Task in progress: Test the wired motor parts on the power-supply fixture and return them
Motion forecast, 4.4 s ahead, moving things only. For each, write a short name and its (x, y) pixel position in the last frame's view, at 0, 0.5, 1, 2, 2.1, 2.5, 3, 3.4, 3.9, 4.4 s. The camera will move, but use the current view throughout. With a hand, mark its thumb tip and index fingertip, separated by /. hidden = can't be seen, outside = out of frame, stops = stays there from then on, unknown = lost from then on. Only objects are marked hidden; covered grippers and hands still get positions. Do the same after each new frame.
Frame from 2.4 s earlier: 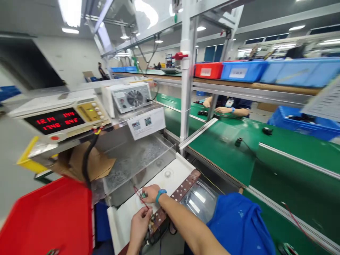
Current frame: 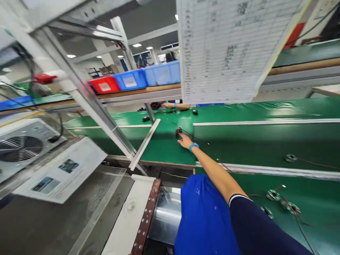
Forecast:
small round motor with red-black wire: hidden (281, 160) (205, 158) outside outside outside outside outside outside outside
right hand: (179, 141)/(179, 135) (273, 156)/(277, 154) (201, 167)/(201, 160) unknown

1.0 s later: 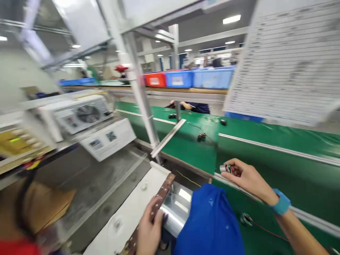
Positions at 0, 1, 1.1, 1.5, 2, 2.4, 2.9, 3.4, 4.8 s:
small round motor with red-black wire: (228, 169) (97, 237) (101, 231) (110, 231) (114, 226) (115, 227) (114, 229) (113, 229) (205, 139)
left hand: (160, 209)/(158, 199) outside outside outside (120, 240)/(124, 239) (122, 238)/(126, 242) (122, 241)/(125, 245) (122, 241)/(124, 245) unknown

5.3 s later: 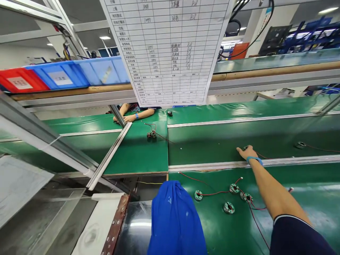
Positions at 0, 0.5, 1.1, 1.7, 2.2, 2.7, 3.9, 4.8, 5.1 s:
small round motor with red-black wire: (227, 154) (189, 158) outside outside outside outside outside (133, 170) outside

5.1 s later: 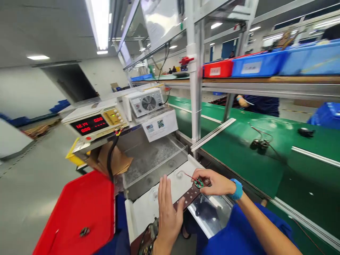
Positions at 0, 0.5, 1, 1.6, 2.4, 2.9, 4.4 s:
small round motor with red-black wire: (200, 183) (154, 194) stops
left hand: (178, 196)/(168, 179) (144, 236)/(145, 248) (159, 250)/(164, 254) (159, 204)/(158, 208) (164, 206)/(162, 210) stops
right hand: (202, 190)/(194, 182) (158, 197)/(152, 193) (157, 197)/(153, 196) (157, 198)/(154, 196) (156, 198)/(153, 196) (155, 199)/(153, 198) (155, 201)/(153, 195)

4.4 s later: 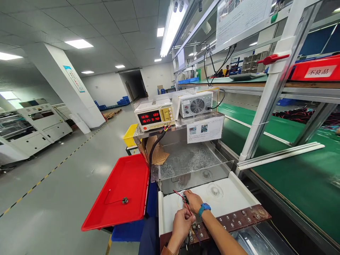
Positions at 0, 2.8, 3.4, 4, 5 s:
small round motor with red-black wire: hidden outside (191, 189) (186, 197) (187, 196)
left hand: (195, 216)/(193, 218) outside (203, 227)/(208, 237) outside (196, 210)/(194, 213)
right hand: (186, 204)/(184, 196) outside (186, 190)/(193, 192) (186, 189)/(190, 194) (184, 200)/(186, 195)

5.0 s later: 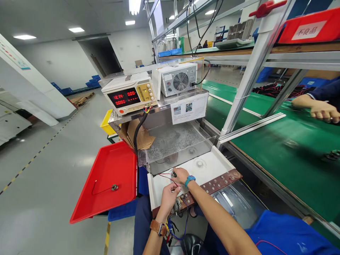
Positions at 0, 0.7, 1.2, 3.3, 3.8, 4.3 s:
small round motor with red-black wire: (174, 174) (174, 173) (174, 174) hidden (332, 151) (332, 151)

